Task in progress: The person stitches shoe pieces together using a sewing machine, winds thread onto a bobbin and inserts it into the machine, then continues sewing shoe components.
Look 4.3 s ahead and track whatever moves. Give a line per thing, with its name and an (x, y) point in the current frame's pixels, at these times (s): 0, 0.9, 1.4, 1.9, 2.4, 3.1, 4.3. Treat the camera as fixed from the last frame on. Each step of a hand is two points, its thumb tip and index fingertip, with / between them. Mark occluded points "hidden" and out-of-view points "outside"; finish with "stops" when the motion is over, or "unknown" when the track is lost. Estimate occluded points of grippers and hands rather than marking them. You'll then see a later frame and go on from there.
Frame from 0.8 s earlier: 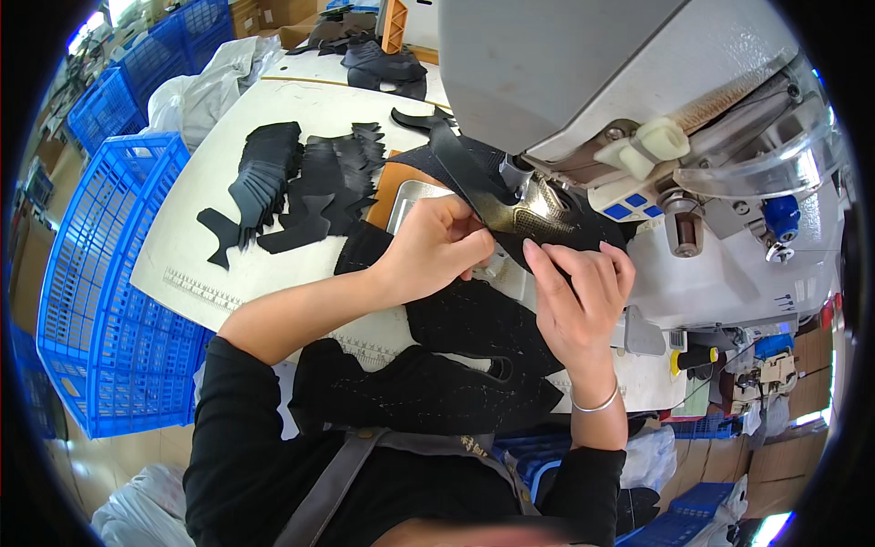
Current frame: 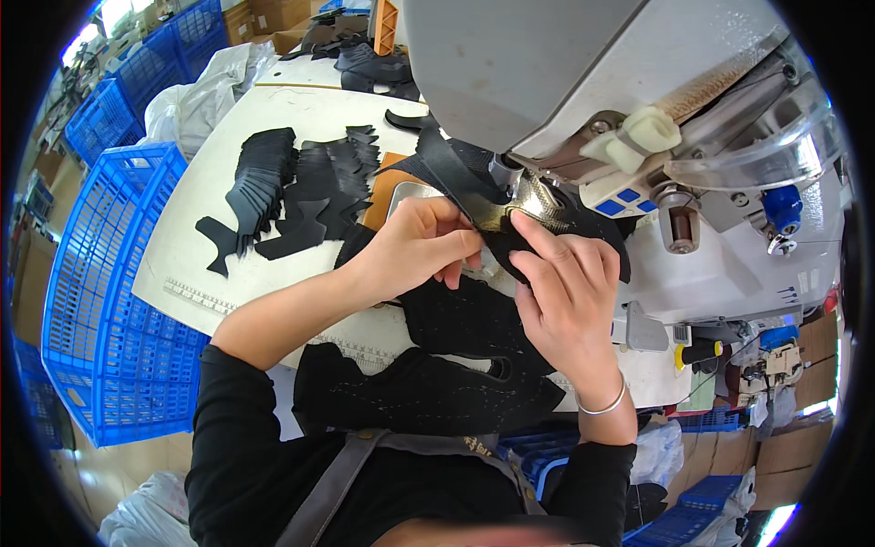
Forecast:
black leather overlay strip: (457, 175) (459, 173) (457, 167) (480, 175) stops
left hand: (477, 235)/(481, 245) (507, 233)/(493, 252) (496, 236)/(480, 242) (505, 215)/(482, 223) (513, 209)/(489, 219) (501, 209)/(482, 219) (504, 211)/(484, 221)
right hand: (527, 274)/(527, 257) (519, 285)/(512, 265) (525, 275)/(523, 254) (557, 277)/(552, 255) (830, 310)/(825, 303) (810, 319)/(808, 315) (796, 329)/(799, 322)

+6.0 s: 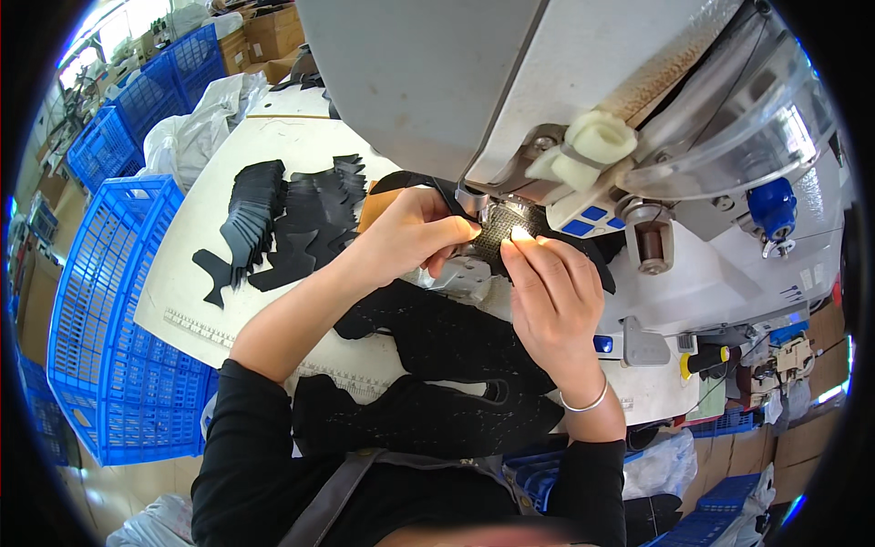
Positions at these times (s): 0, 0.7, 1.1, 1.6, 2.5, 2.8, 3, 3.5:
black mesh shoe upper: (506, 223) (505, 229) (499, 224) (498, 226) (358, 212) (373, 225) (373, 225) (358, 225)
black leather overlay strip: (450, 196) (448, 199) (450, 195) (448, 197) (403, 233) (409, 251) (409, 253) (412, 231)
left hand: (474, 229)/(457, 244) (473, 233)/(453, 249) (468, 217)/(461, 235) (467, 222)/(464, 235) (457, 232)/(446, 268) (466, 240)/(453, 275) (464, 243)/(449, 275) (467, 220)/(460, 266)
right hand: (514, 271)/(511, 247) (513, 281)/(510, 253) (522, 270)/(511, 244) (520, 275)/(512, 248) (532, 281)/(515, 244) (530, 276)/(511, 238) (532, 277)/(509, 239) (534, 268)/(510, 223)

